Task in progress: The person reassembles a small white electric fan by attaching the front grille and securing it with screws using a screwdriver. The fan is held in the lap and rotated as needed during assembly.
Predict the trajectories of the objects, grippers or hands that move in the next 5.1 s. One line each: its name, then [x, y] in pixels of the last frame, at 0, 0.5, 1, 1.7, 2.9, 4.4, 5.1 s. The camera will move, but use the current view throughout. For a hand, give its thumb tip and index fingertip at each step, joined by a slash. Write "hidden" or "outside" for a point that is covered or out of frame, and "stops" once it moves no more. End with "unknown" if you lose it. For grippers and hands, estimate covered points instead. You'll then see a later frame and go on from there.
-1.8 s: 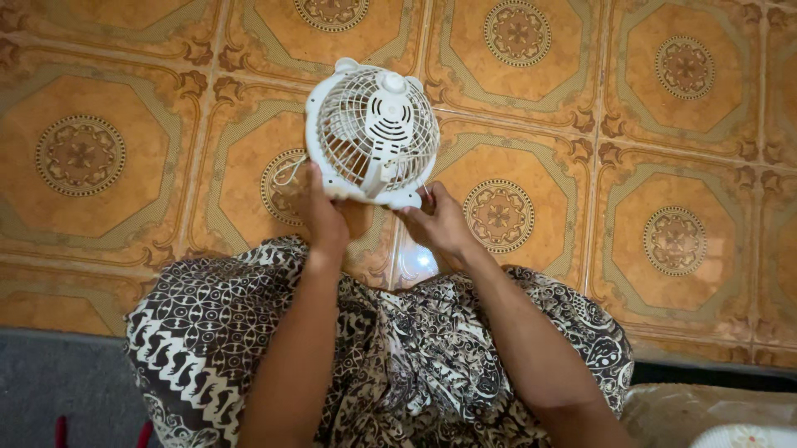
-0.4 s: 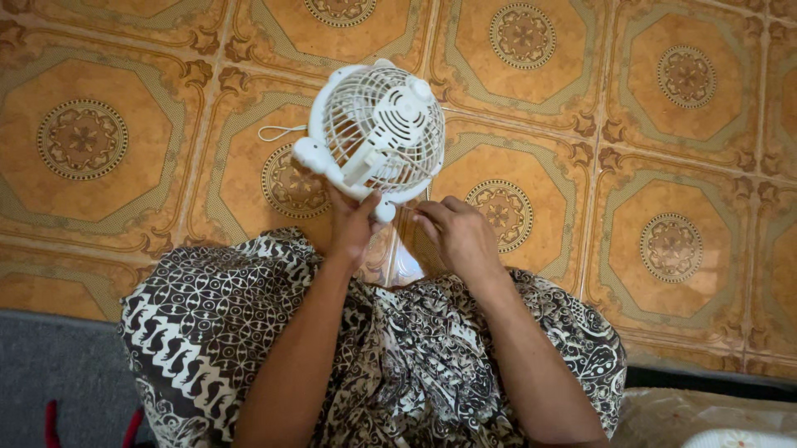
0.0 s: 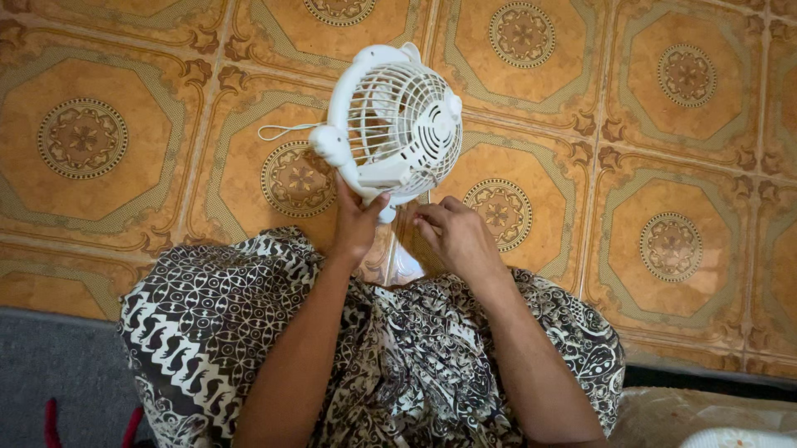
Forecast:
small white electric fan: [389, 128] [394, 127] [402, 125] [404, 123] [381, 132] [387, 131] [390, 131]
small screwdriver: [416, 213] hidden hidden hidden [441, 193] [420, 202] [427, 200]
left hand: [383, 196]/[337, 166] [389, 197]/[348, 162] [387, 199]/[349, 162] [388, 196]/[344, 161] [317, 186]/[296, 172] [348, 187]/[353, 187] [356, 176]/[352, 167]
right hand: [419, 225]/[419, 211] [417, 215]/[422, 211] [421, 216]/[424, 222] [411, 221]/[414, 212] [432, 195]/[433, 171] [429, 215]/[426, 199] [439, 214]/[433, 200]

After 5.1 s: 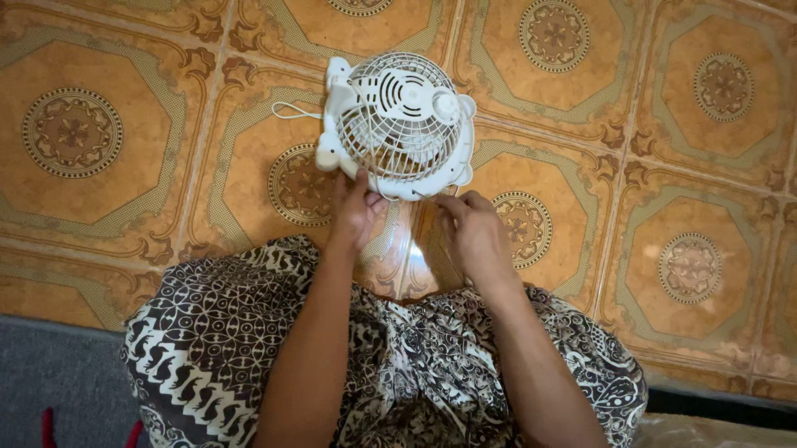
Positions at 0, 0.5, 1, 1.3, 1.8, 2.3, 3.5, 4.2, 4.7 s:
small white electric fan: [396, 127] [392, 118] [396, 117] [406, 115] [403, 115] [409, 113] [400, 128] [403, 127] [395, 129]
small screwdriver: [433, 199] [433, 206] [431, 207] [428, 205] [427, 205] hidden [456, 199] [456, 201] [471, 193]
left hand: [361, 172]/[356, 163] [367, 176]/[355, 159] [369, 179]/[352, 158] [374, 180]/[358, 154] [373, 178]/[353, 152] [376, 179]/[359, 152] [352, 172]/[344, 148] [360, 168]/[355, 144] [347, 171]/[339, 150]
right hand: [445, 214]/[439, 200] [449, 216]/[442, 205] [443, 216]/[436, 204] [438, 219]/[436, 206] [434, 217]/[439, 208] [433, 216]/[433, 204] [461, 206]/[462, 200] [462, 205]/[464, 202] [465, 205]/[462, 196]

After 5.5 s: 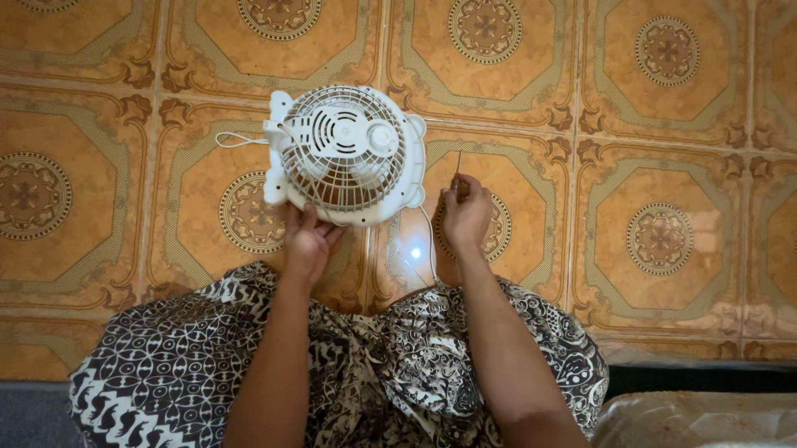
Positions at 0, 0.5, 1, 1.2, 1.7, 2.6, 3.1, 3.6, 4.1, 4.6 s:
small white electric fan: [346, 154] [349, 159] [357, 149] [355, 149] [338, 148] [314, 119] [356, 145] [356, 131] stops
small screwdriver: [456, 182] [425, 175] stops
left hand: [307, 205]/[305, 189] [312, 206]/[312, 191] [339, 212]/[331, 195] [342, 209]/[341, 200] [330, 209]/[311, 189] [336, 179]/[300, 160] [324, 169]/[302, 133] [324, 176]/[277, 135] [362, 217]/[348, 182] [368, 212]/[352, 178]
right hand: [446, 190]/[460, 179] [415, 184]/[418, 169] [422, 174]/[433, 136] [408, 175]/[426, 132] [368, 172]/[386, 127] [350, 191]/[339, 176] [427, 146]/[440, 120] [410, 151]/[438, 121] [367, 216]/[373, 177] [375, 213]/[390, 175]

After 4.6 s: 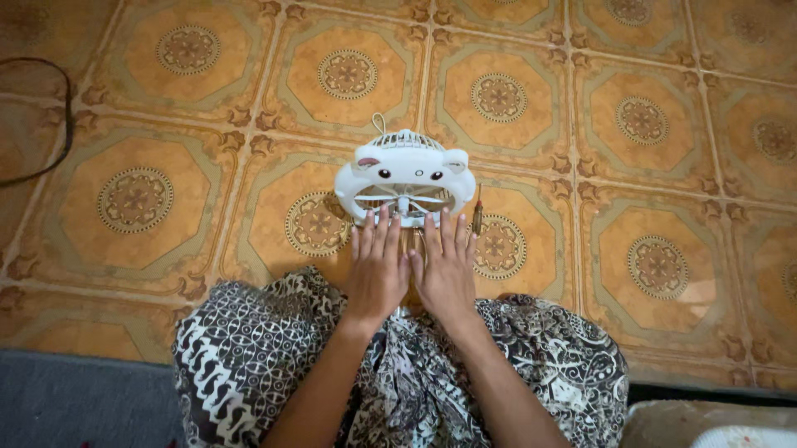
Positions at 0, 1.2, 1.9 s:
left hand: [407, 250]/[395, 216] [425, 280]/[420, 270] [349, 300]/[357, 276]
right hand: [413, 251]/[431, 216] [424, 259]/[423, 223] [333, 328]/[338, 292]

